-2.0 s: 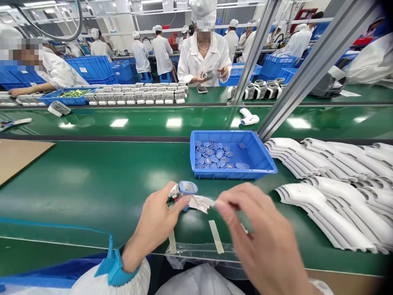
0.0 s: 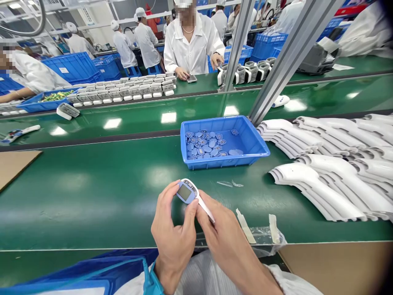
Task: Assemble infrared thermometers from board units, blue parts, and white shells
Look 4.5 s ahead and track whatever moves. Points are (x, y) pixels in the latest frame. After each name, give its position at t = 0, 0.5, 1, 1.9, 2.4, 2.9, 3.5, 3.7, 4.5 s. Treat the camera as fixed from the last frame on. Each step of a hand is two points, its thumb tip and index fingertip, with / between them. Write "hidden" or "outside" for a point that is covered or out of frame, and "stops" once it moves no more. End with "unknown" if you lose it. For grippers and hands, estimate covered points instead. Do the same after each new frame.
thermometer board unit with blue display: (190, 195) (188, 196) (186, 198) (190, 200) (203, 204) (204, 195) (204, 192) (207, 190) (210, 191)
white thermometer shell: (299, 174) (299, 174) (299, 174) (299, 174) (299, 174) (253, 188) (200, 204) (198, 202) (195, 201)
left hand: (189, 199)/(180, 185) (187, 200)/(169, 179) (187, 203)/(184, 190) (198, 206)/(192, 192) (199, 198)/(200, 196) (197, 184)/(203, 188) (210, 205)/(207, 190) (206, 211)/(198, 187) (194, 206)/(193, 182)
right hand: (200, 204)/(186, 197) (197, 211)/(192, 192) (196, 214)/(194, 193) (198, 209)/(191, 219) (270, 193)/(271, 178) unknown

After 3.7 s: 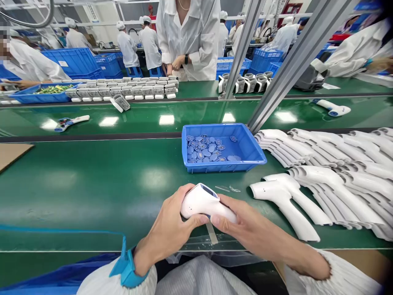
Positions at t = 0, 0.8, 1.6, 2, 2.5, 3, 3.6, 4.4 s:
thermometer board unit with blue display: (208, 193) (209, 195) (198, 199) (197, 208) (202, 215) (191, 211) (161, 173) (190, 177)
white thermometer shell: (201, 204) (200, 203) (186, 211) (186, 218) (193, 226) (186, 218) (160, 175) (189, 177)
small blue oval cap: hidden hidden hidden hidden hidden hidden (200, 148) (205, 167)
left hand: (205, 214)/(198, 190) (194, 209)/(194, 184) (200, 211)/(202, 202) (204, 216)/(203, 208) (212, 218)/(208, 208) (203, 213)/(195, 212) (154, 179)/(155, 177) (195, 182)/(197, 169)
right hand: (210, 213)/(212, 220) (210, 216)/(204, 216) (191, 173)/(202, 199) (193, 177)/(204, 206) (202, 175)/(207, 204) (191, 168)/(199, 192) (198, 148)/(201, 149) (199, 172)/(193, 162)

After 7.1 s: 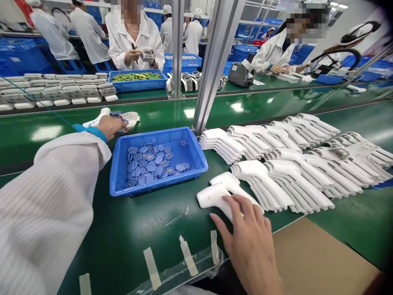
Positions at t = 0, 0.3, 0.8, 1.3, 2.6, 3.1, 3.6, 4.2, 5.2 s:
thermometer board unit with blue display: (125, 120) (81, 130) (29, 292) outside (71, 290) (88, 285) outside outside (43, 267)
white thermometer shell: (218, 198) (230, 187) (225, 194) (225, 194) (125, 272) (97, 280) outside outside (74, 248)
left hand: (130, 120)/(128, 121) (89, 128)/(85, 132) (70, 263)/(77, 244) (125, 272)/(119, 267) (105, 244)/(131, 229) (130, 274)/(129, 248) (136, 278)/(145, 258) outside/(143, 280) (69, 255)/(70, 236)
right hand: (214, 211)/(221, 200) (236, 199)/(245, 192) (171, 205)/(166, 200) (110, 265)/(115, 276) (158, 257)/(164, 236) (112, 252)/(116, 242) (94, 244)/(115, 278) (90, 265)/outside (156, 163)/(157, 159)

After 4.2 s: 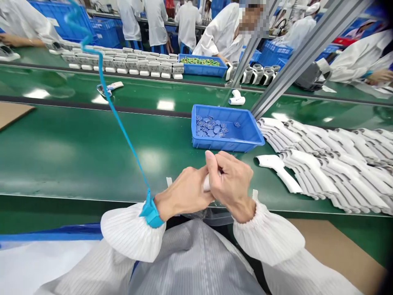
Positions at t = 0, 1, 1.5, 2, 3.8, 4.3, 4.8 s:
thermometer board unit with blue display: (210, 182) (170, 155) (187, 157) (207, 142) (143, 145) hidden hidden
thermometer board unit with blue display: (109, 88) (109, 88) (109, 88) (109, 88) (109, 88) (109, 88) (196, 69)
white thermometer shell: (207, 184) (170, 156) (186, 155) (209, 141) (143, 145) hidden hidden
small blue oval cap: hidden (216, 127) (222, 130) (223, 135) (168, 143) hidden hidden
left hand: (213, 189)/(215, 183) (166, 159)/(166, 151) (192, 145)/(189, 152) (213, 147)/(210, 139) (144, 132)/(134, 143) unknown
right hand: (209, 151)/(216, 174) (215, 129)/(217, 126) (221, 125)/(218, 125) (226, 133)/(215, 129) (227, 165)/(224, 156) (239, 158)/(239, 154) (232, 162)/(228, 156)

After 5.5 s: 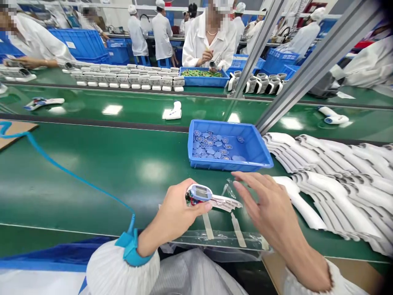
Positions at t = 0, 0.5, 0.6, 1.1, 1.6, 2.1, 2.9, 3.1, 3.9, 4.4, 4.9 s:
thermometer board unit with blue display: (209, 197) (200, 184) (197, 184) (204, 194) (194, 189) (207, 188) (211, 208) (210, 207) (176, 167) (190, 191) (196, 175)
white thermometer shell: (295, 193) (295, 193) (295, 193) (287, 185) (223, 195) (199, 194) (204, 215) (207, 211) (176, 168) (189, 191) (196, 175)
small blue oval cap: hidden hidden hidden hidden hidden hidden hidden hidden (222, 145) (200, 157) hidden
left hand: (210, 203)/(205, 199) (201, 189)/(192, 183) (197, 184)/(191, 181) (196, 185)/(197, 187) (202, 181)/(204, 182) (206, 203)/(205, 183) (213, 218)/(215, 213) (222, 218)/(211, 215) (156, 172)/(163, 172) (201, 173)/(197, 183) (198, 181)/(201, 167)
right hand: (237, 184)/(232, 175) (240, 181)/(241, 190) (245, 183)/(249, 181) (287, 192)/(297, 192) (237, 201)/(244, 190) (208, 199)/(204, 192) (205, 176)/(213, 203) (213, 175)/(216, 198) (226, 149)/(220, 148) (202, 157)/(200, 157) (205, 174)/(196, 160)

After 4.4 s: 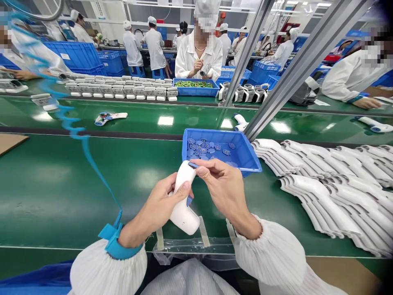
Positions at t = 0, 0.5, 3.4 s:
thermometer board unit with blue display: (184, 199) (190, 183) (152, 113)
thermometer board unit with blue display: (109, 118) (109, 118) (143, 164)
white thermometer shell: (183, 199) (190, 183) (152, 113)
left hand: (194, 181)/(192, 191) (192, 189)/(194, 175) (143, 163)/(141, 166)
right hand: (195, 166)/(193, 166) (198, 182)/(190, 169) (233, 186)/(228, 184)

